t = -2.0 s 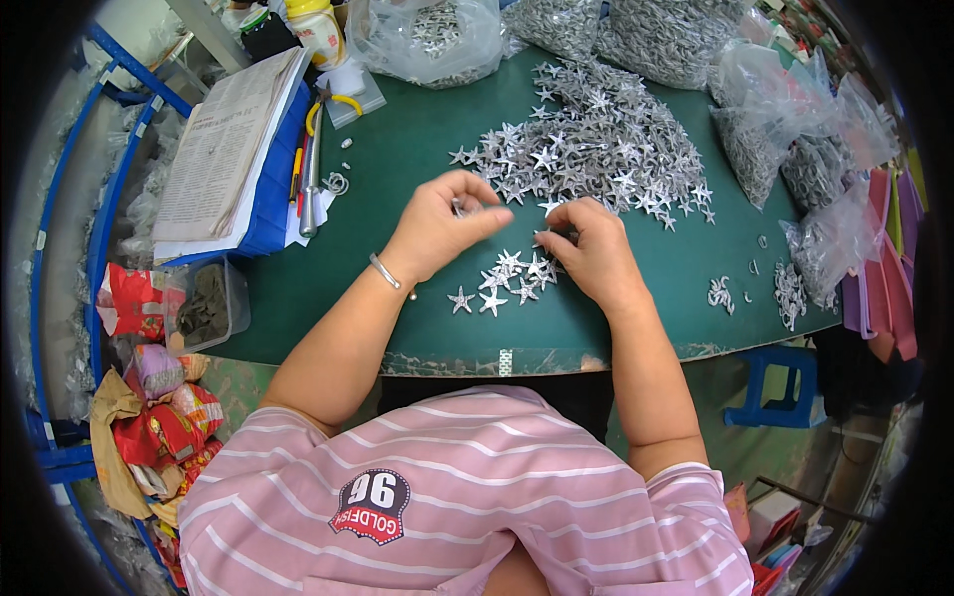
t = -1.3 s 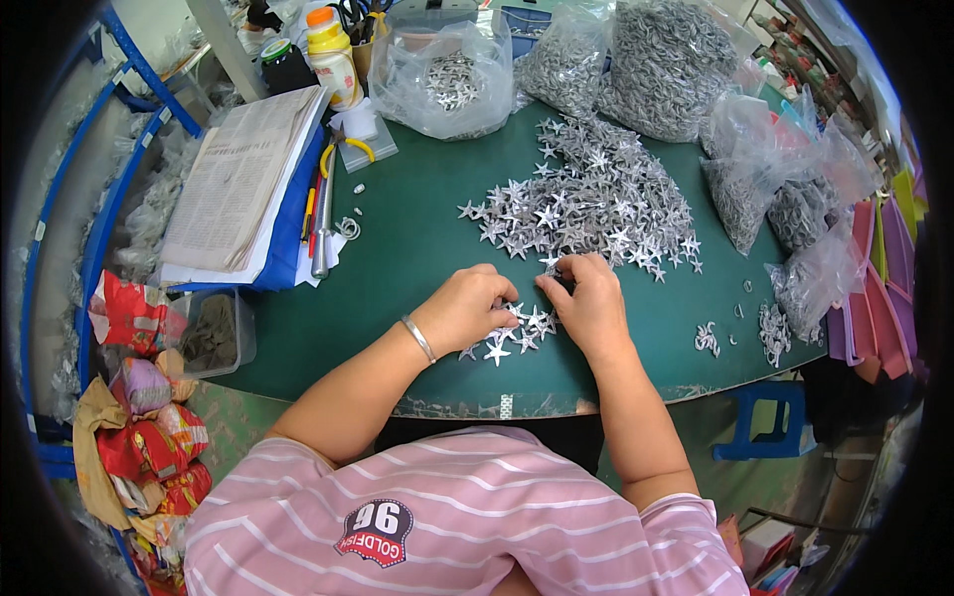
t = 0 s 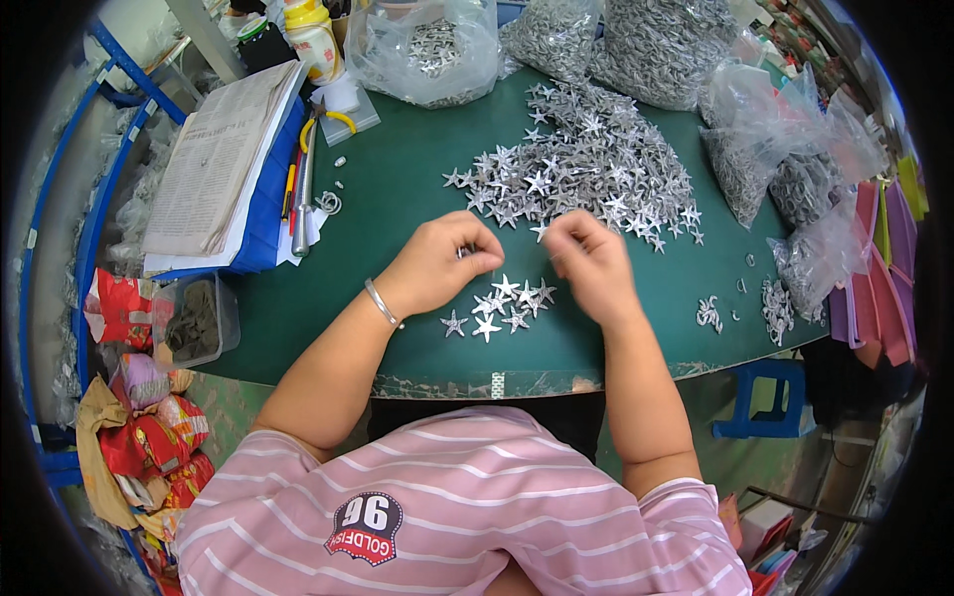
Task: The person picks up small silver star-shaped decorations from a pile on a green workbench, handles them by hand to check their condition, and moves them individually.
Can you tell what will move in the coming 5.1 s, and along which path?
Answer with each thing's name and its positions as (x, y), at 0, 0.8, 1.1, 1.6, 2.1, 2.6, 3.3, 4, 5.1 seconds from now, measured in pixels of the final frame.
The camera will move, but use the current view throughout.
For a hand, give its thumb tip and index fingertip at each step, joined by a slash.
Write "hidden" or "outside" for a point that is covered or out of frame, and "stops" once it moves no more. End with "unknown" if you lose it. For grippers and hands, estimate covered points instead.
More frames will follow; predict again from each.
handful of silver stars: (465, 252) (473, 260) (476, 262) (479, 259) (481, 256) (483, 252) (458, 221) (451, 211) (424, 218)
left hand: (491, 256)/(492, 253) (456, 236)/(475, 227) (506, 273)/(502, 263) (515, 295)/(513, 286) (508, 237)/(512, 241) (499, 211)/(506, 224) (442, 191)/(451, 188) (442, 178)/(455, 177) (413, 181)/(425, 183)
right hand: (548, 237)/(550, 236) (547, 241)/(547, 236) (591, 239)/(587, 228) (535, 298)/(530, 288) (545, 278)/(547, 271) (569, 205)/(548, 234) (276, 175)/(216, 121) unknown

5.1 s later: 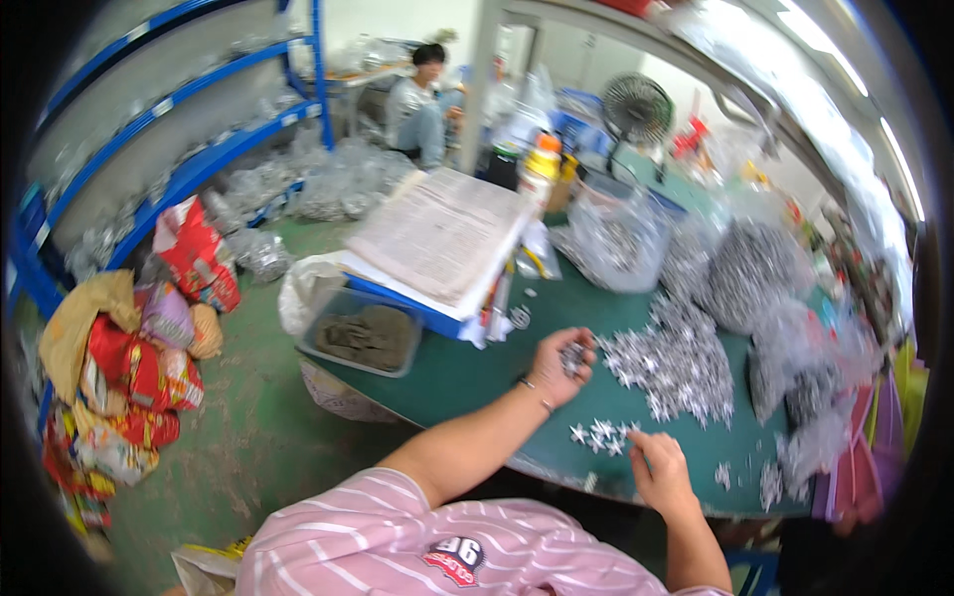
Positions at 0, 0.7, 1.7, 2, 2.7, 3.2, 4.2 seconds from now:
handful of silver stars: (572, 358) (612, 232) hidden hidden hidden hidden hidden
left hand: (576, 330)/(584, 335) (619, 209)/(612, 212) (593, 410)/(600, 398) (592, 420)/(604, 413) (607, 414)/(608, 410) (580, 426)/(583, 414) (581, 439)/(576, 431)
right hand: (637, 452)/(634, 437) (656, 455)/(660, 447) (637, 436)/(642, 426) (660, 426)/(658, 422) (630, 419)/(632, 416) (626, 440)/(626, 437) (645, 344)/(636, 331)

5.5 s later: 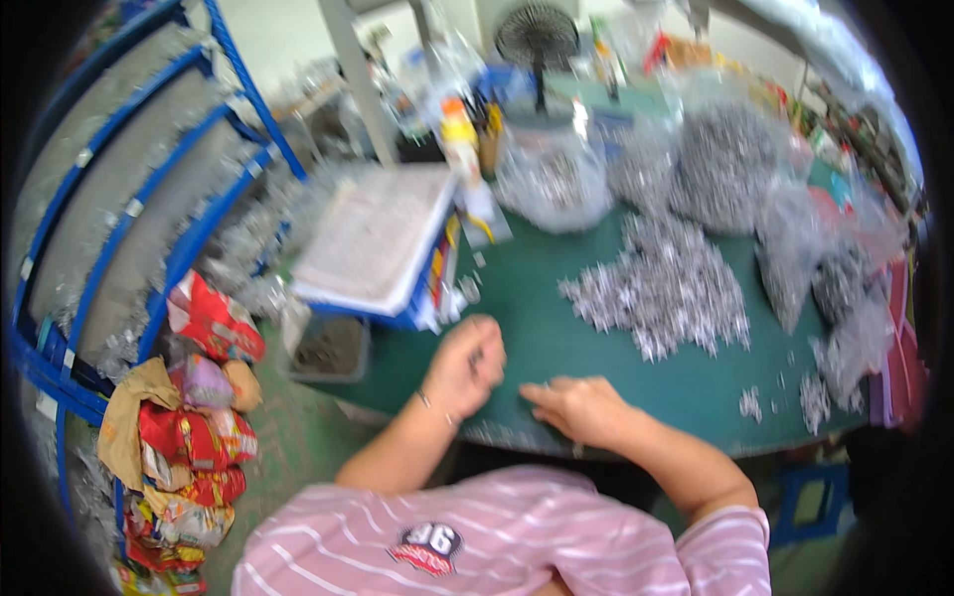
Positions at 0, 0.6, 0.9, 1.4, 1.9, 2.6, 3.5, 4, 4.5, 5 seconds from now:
handful of silver stars: hidden hidden hidden hidden hidden (551, 372) (575, 365) (588, 361) (614, 368) (608, 375)
left hand: (487, 325)/(487, 339) (573, 402)/(570, 383) (579, 392)/(575, 388) (585, 400)/(587, 386) (584, 400)/(586, 389) (575, 344)/(576, 354) (598, 371)/(604, 363) (602, 349)/(604, 350) (614, 373)/(609, 364) (611, 382)/(612, 366)
right hand: (545, 406)/(539, 391) (583, 400)/(588, 390) (647, 353)/(648, 336) unknown

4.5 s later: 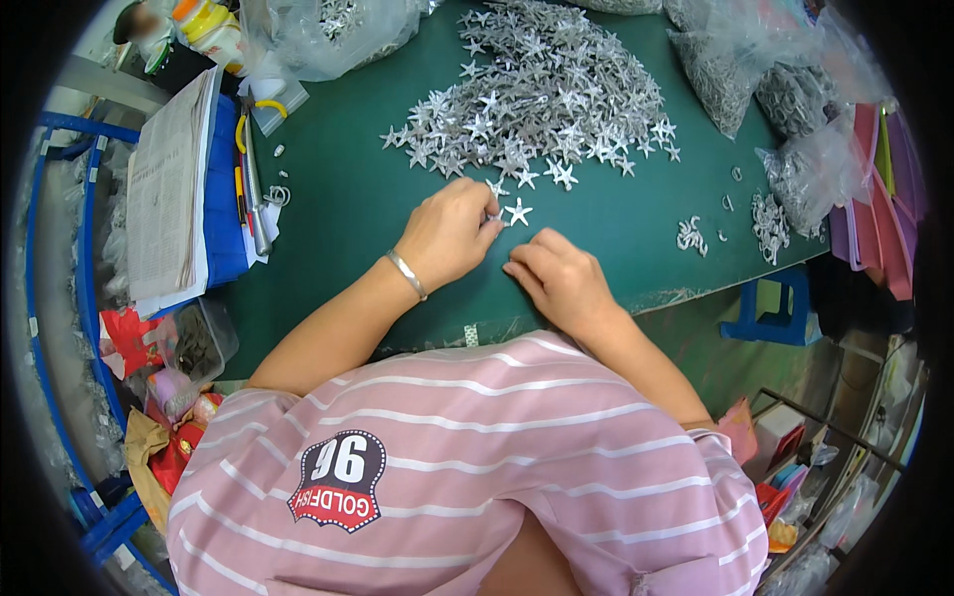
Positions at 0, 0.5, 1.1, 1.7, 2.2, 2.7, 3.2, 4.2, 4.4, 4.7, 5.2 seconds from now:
handful of silver stars: (490, 218) (484, 232) (468, 216) (451, 199) (440, 212) (426, 229) (462, 157) (443, 226) (430, 220) (417, 205) (431, 210)
silver star: hidden hidden hidden hidden hidden hidden hidden (505, 194) (511, 212) (512, 211) (508, 218)
left hand: (493, 224)/(483, 215) (491, 238)/(486, 219) (497, 200)/(484, 174) (480, 214)/(480, 206) (483, 164)/(479, 163) (428, 219)/(443, 205) (472, 158)/(466, 145) (454, 224)/(456, 214) (446, 218)/(451, 208) (438, 206)/(441, 196) (461, 208)/(457, 208)
right hand: (513, 269)/(521, 259) (523, 205)/(531, 204) (524, 181)/(531, 180) (528, 191)/(538, 180) (523, 212)/(524, 204) (523, 181)/(532, 175) (519, 236)/(522, 231) (511, 204)/(516, 190) (531, 228)/(531, 217) (524, 218)/(528, 212) (520, 225)/(525, 222)

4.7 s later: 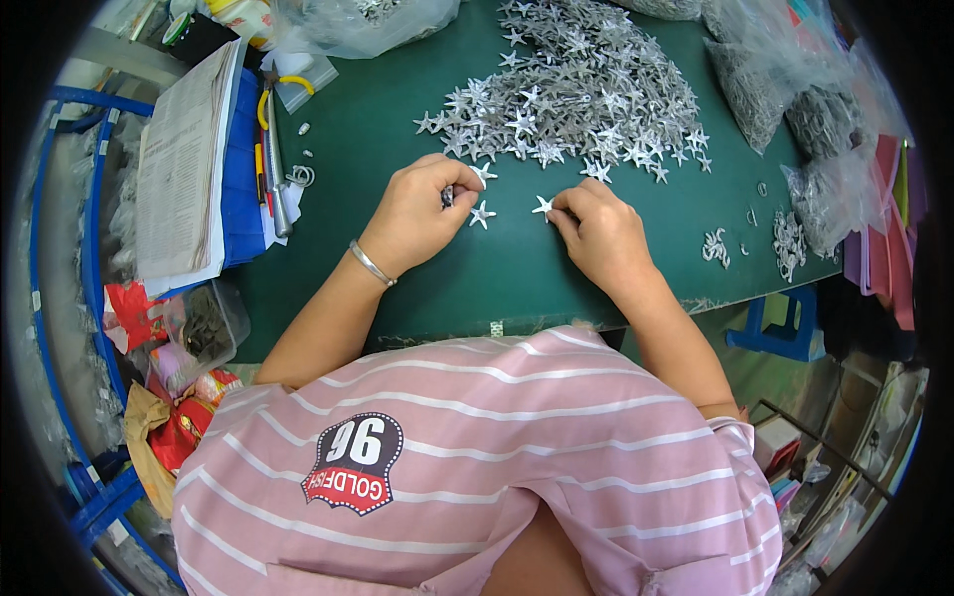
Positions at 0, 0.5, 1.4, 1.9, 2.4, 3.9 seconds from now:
handful of silver stars: (449, 195) (463, 201) (456, 230) (452, 216) (447, 201) (412, 15)
silver star: (483, 174) (483, 174) (483, 174) (486, 155) hidden hidden
silver star: hidden hidden (548, 183) (550, 194) (533, 222) (533, 222)
left hand: (470, 197)/(474, 187) (495, 202)/(491, 201) (476, 228)/(472, 222) (491, 187)/(489, 175) (446, 168)/(461, 171) outside
right hand: (556, 215)/(560, 210) (552, 222)/(557, 220) (561, 185)/(558, 179) (555, 196)/(562, 191) (578, 208)/(582, 200) (544, 180)/(540, 162)

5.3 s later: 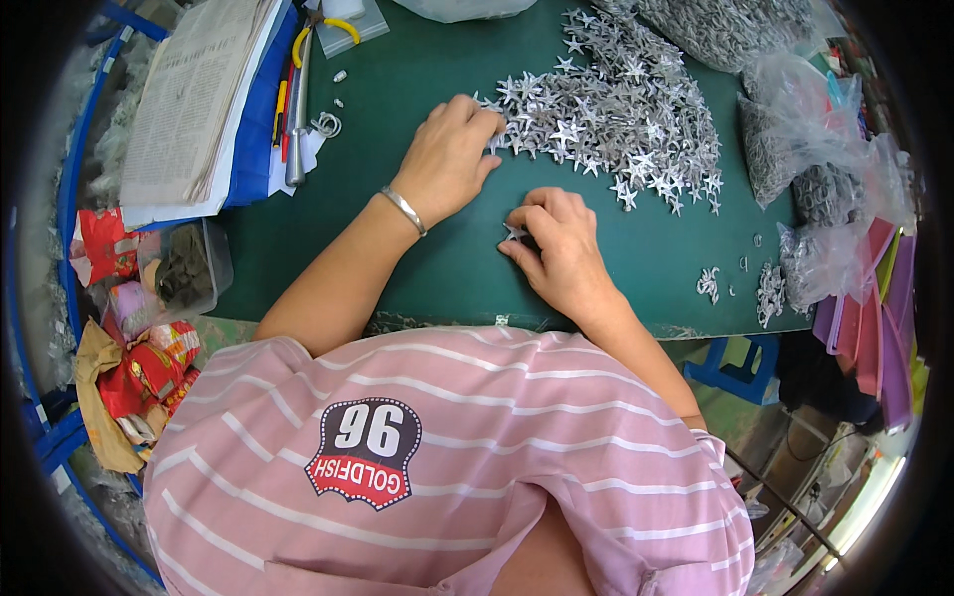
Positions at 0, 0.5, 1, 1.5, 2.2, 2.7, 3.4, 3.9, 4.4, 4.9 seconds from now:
silver star: (514, 232) (520, 231) (530, 228) (531, 212) (529, 192) (532, 151) hidden hidden hidden hidden
silver star: (496, 142) (513, 178) (513, 178) (513, 178) (513, 178) (513, 178) hidden hidden hidden hidden
left hand: (488, 158)/(496, 127) (511, 238)/(519, 213) (532, 216)/(539, 204) (523, 194)/(526, 182) (508, 177)/(509, 168) (473, 168)/(477, 158) (476, 167)/(496, 126) outside outside (546, 283)/(558, 271)
right hand: (517, 237)/(521, 220) (554, 237)/(556, 223) (556, 235)/(561, 230) (546, 217)/(547, 197) (560, 176)/(540, 173) (555, 114)/(549, 114) (517, 233)/(507, 201) (547, 214)/(543, 194) (533, 180)/(540, 175) (714, 271)/(716, 266)

